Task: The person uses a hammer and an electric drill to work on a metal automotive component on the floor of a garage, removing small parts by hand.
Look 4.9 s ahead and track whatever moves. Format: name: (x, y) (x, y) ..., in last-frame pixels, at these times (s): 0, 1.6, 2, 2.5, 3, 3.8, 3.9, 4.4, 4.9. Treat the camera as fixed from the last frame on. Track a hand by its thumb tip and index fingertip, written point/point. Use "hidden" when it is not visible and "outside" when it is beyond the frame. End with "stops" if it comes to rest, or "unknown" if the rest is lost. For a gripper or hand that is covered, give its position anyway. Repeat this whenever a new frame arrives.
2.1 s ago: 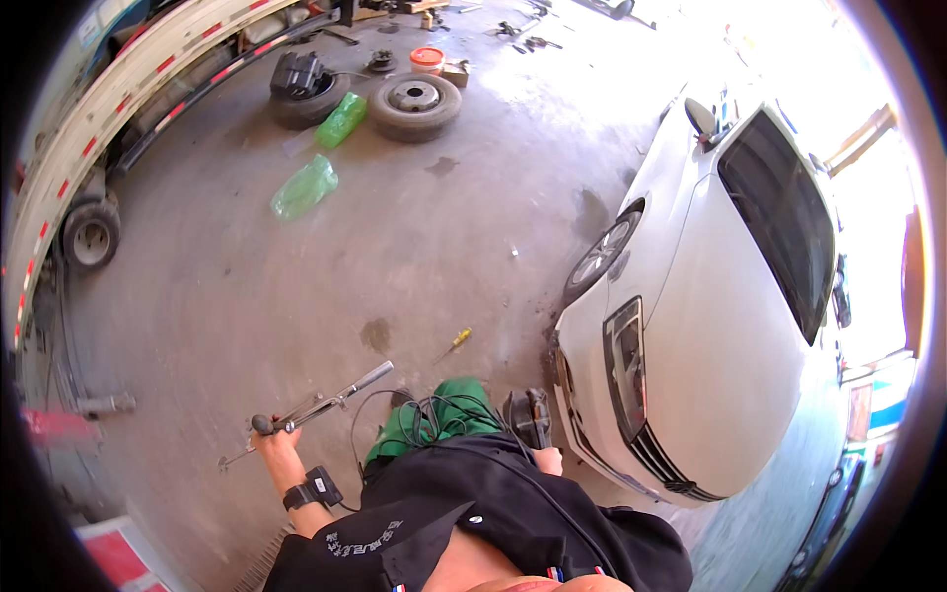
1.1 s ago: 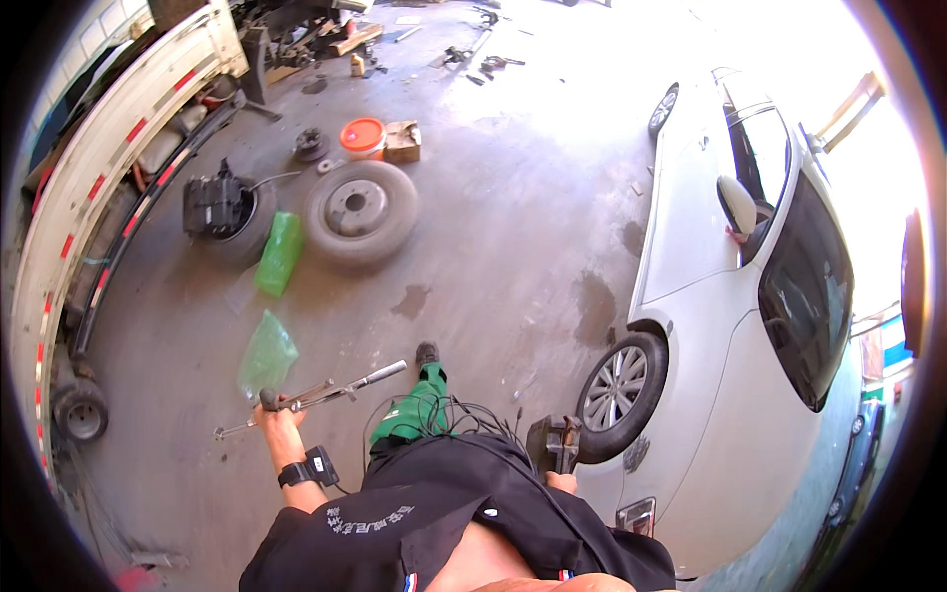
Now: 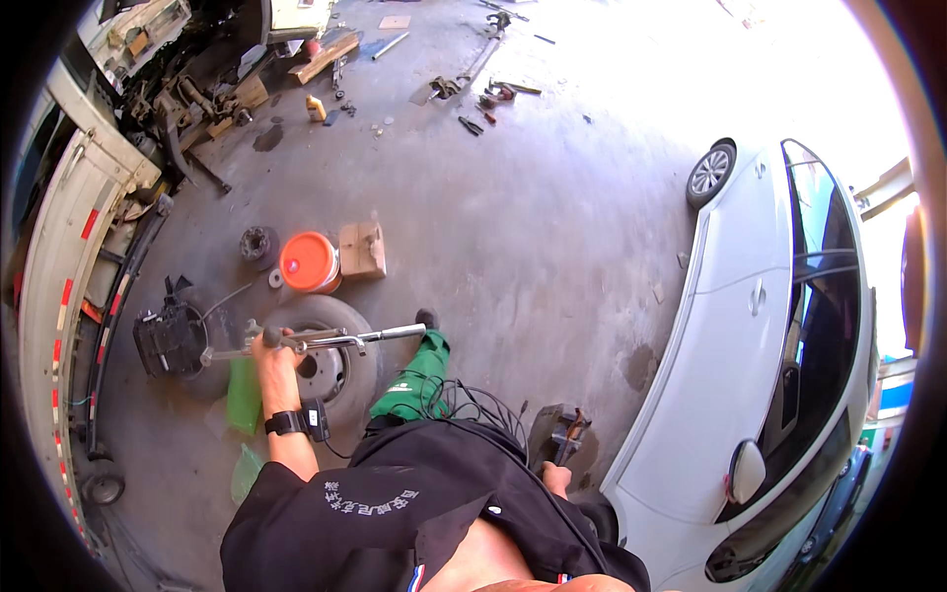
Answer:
bunch of metal wrenches: (318, 342) (466, 104) (474, 118) (481, 128) (484, 131) (495, 123) stops
plastic socket case: (562, 437) (545, 148) (548, 123) (540, 140) (537, 114) stops
left hand: (292, 333)/(290, 334) (472, 103)/(472, 104) (480, 117)/(480, 119) (485, 123)/(485, 125) (485, 128)/(486, 130) (488, 84)/(490, 85) stops
right hand: (546, 461)/(551, 469) (556, 144)/(561, 150) (550, 126)/(557, 129) (520, 148)/(528, 148) (562, 107)/(568, 108) (546, 135)/(548, 129) (542, 132)/(543, 128) (571, 136)/(573, 136) (580, 148)/(581, 147)

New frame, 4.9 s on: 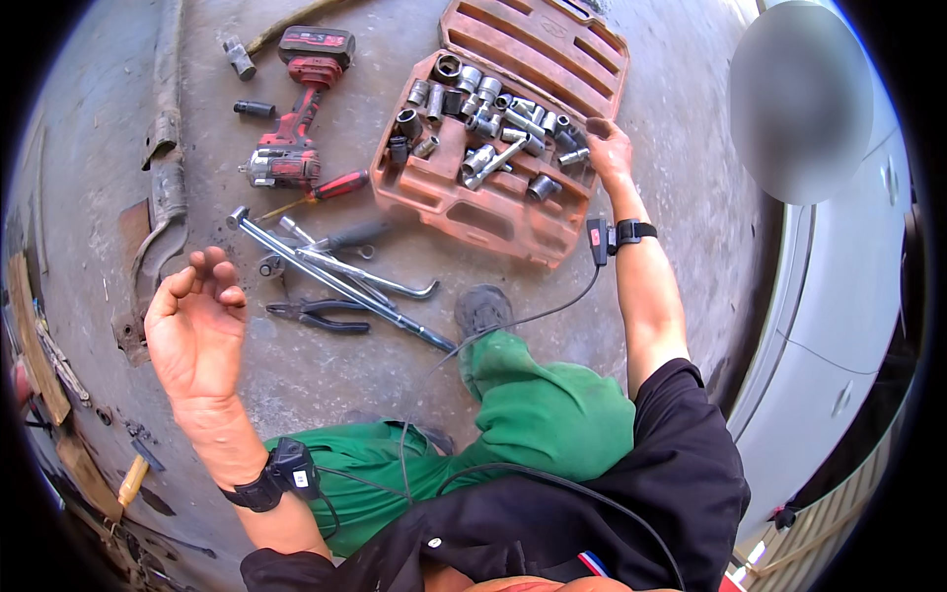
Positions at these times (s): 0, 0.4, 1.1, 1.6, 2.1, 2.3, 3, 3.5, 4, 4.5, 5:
dark socket: hidden hidden hidden (549, 160) (227, 260) (205, 275) (383, 168) hidden hidden hidden hidden
chrome socket: hidden hidden hidden hidden hidden hidden hidden hidden (470, 84) (451, 102) (174, 336)
left hand: (186, 270)/(195, 257) (181, 271)/(190, 258) (174, 279)/(183, 263) (259, 250)/(276, 241) (246, 302)/(272, 302) (202, 339)/(221, 342) (169, 329)/(178, 319) (217, 286)/(233, 276) (208, 306)/(221, 296) (272, 269)/(288, 270) (218, 300)/(242, 307)
right hand: (595, 132)/(592, 120) (569, 141)/(568, 129) (574, 148)/(576, 142) (534, 165)/(529, 143) (218, 270)/(218, 246) (199, 283)/(204, 258) (358, 179)/(375, 166) (533, 148)/(544, 139) (480, 83)/(478, 69) (472, 82)/(486, 66) (223, 268)/(238, 234)

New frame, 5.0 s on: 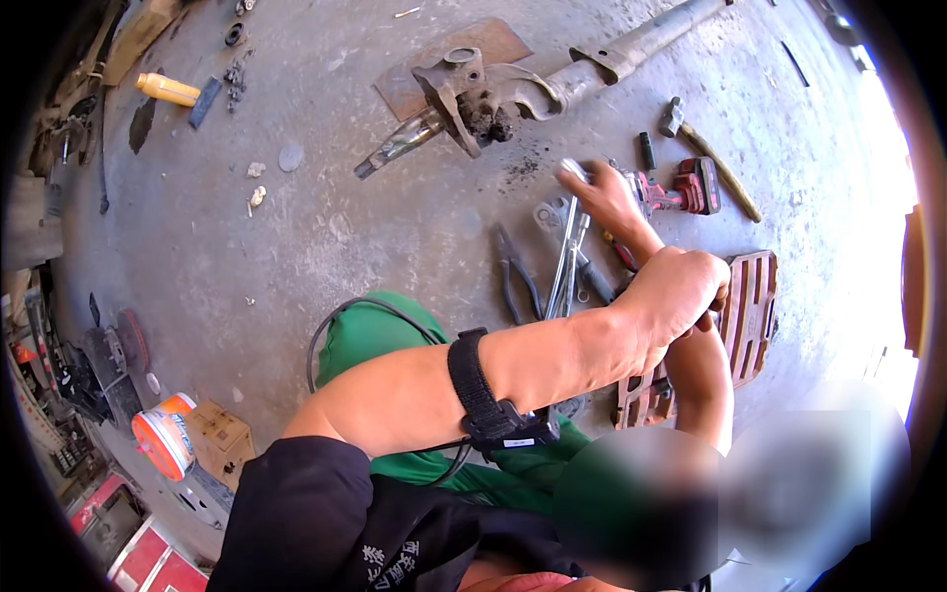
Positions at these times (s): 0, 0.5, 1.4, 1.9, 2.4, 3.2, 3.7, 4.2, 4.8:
red cordless impact wrench: (673, 189) (673, 189) (673, 189) (673, 189) (650, 199) (508, 228) (511, 224) (478, 213) (492, 213)
chrome socket: (573, 172) (471, 127) (491, 123) (503, 130) (519, 140) (491, 138) (490, 135) (487, 126) (488, 124)
left hand: (697, 263)/(700, 287) (679, 217)/(680, 224) (655, 211)/(658, 224) (561, 105)/(574, 114) (428, 54)/(446, 61) (423, 25)/(446, 31) (419, 29)/(446, 35) (371, 30)/(401, 31) unknown
right hand: (537, 169)/(554, 169) (497, 123)/(497, 153) (484, 124)/(501, 140) (592, 150)/(590, 126) (641, 200)/(637, 178) (498, 203)/(502, 206) (494, 200)/(500, 199) (482, 176)/(482, 183) (479, 191)/(486, 188)

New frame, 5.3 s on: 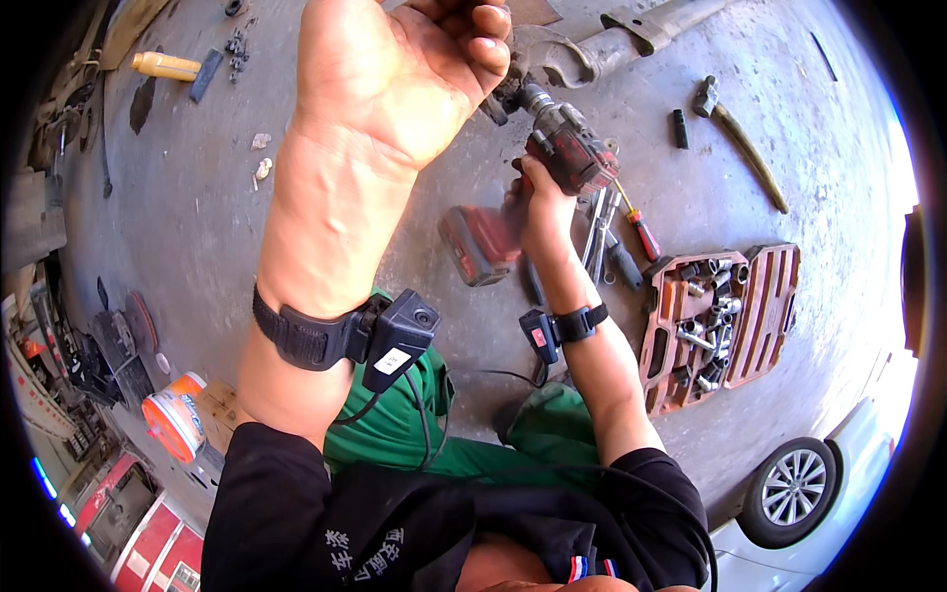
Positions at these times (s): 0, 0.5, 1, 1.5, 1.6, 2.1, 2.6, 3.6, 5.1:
red cordless impact wrench: (525, 192) (515, 198) (513, 191) (506, 185) (507, 187) (524, 211) (510, 246) stops
chrome socket: (534, 99) (538, 103) (535, 98) (528, 93) (529, 94) (535, 99) (535, 99) (535, 95) (681, 132)
right hand: (526, 160)/(528, 157) (516, 154)/(515, 162) (509, 148)/(506, 155) (504, 145)/(501, 152) (504, 149)/(502, 154) (523, 167)/(517, 166) (506, 200)/(497, 201) (521, 90)/(540, 107) (678, 138)/(691, 129)

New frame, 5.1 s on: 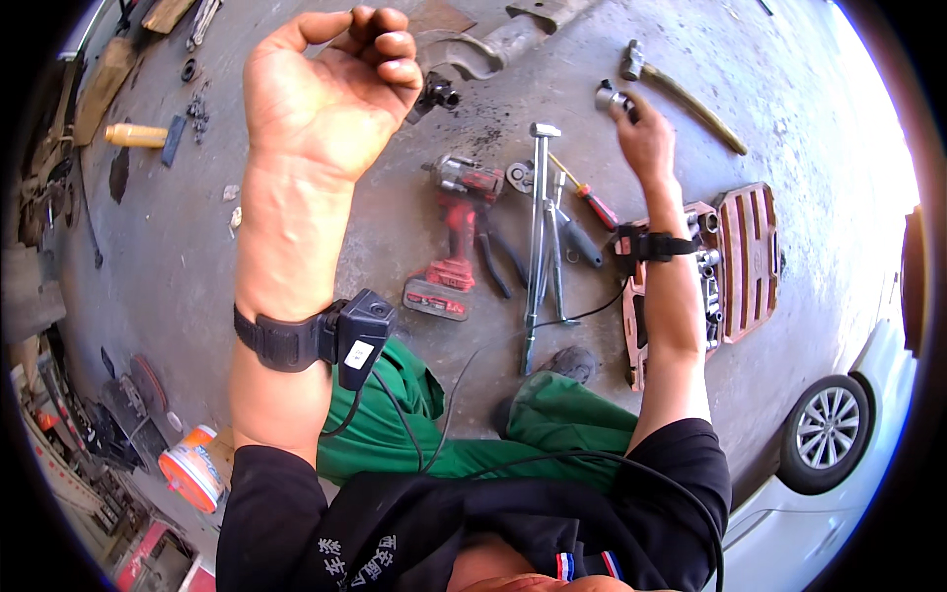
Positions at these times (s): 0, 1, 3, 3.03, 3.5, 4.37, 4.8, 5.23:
chrome socket: (610, 99) (570, 149) stops
small dark metal nut: (445, 96) (451, 96) (448, 94) (447, 93) (461, 98) (489, 105) (479, 131) (489, 105)
left hand: (340, 20)/(361, 16) (326, 31)/(349, 26) (312, 37)/(332, 34) (311, 37)/(331, 34) (306, 36)/(330, 31) (299, 41)/(319, 37) (311, 39)/(328, 34) (312, 36)/(332, 31)
right hand: (610, 106)/(623, 95) (444, 105)/(480, 108) (447, 92)/(467, 115) (446, 92)/(467, 113) (447, 85)/(472, 94) (481, 116)/(488, 104) (483, 139)/(485, 116) (475, 114)/(484, 99)

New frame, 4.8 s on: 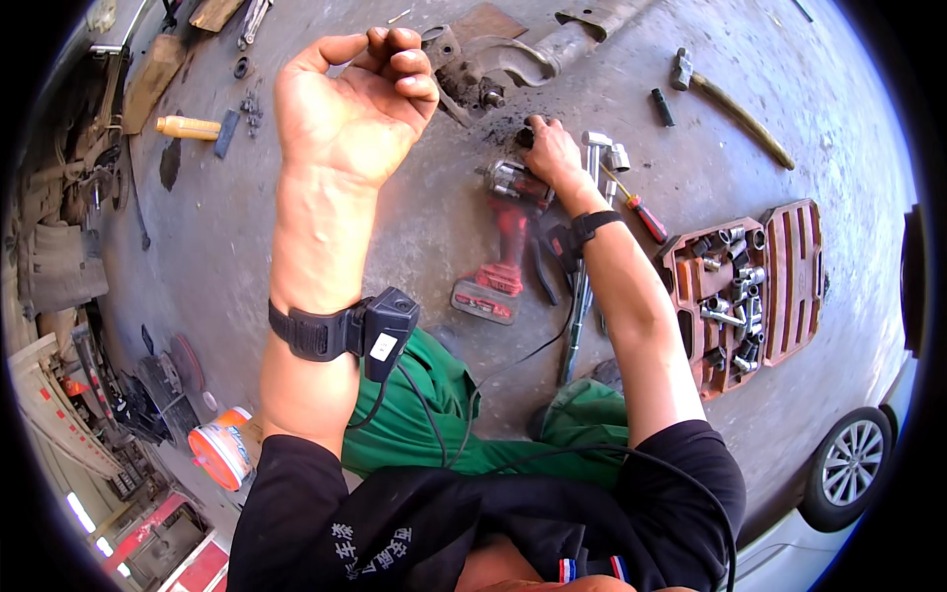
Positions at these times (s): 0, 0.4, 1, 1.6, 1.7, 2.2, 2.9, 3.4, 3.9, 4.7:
wooden-handled hammer: (732, 105) (732, 105) (732, 105) (732, 105) (732, 105) (749, 108) (729, 113) (627, 40) (413, 169) (425, 171)
small dark metal nut: (527, 136) (536, 111) (512, 102) (628, 106) (651, 124) (668, 154) stops
right hand: (532, 144)/(533, 122) (524, 119)/(532, 105) (496, 108)/(515, 94) (618, 107)/(631, 106) (645, 128)/(653, 126) (727, 118)/(735, 106) (714, 114)/(717, 109) (619, 84)/(624, 106) (485, 173)/(482, 182) (468, 170)/(466, 181)

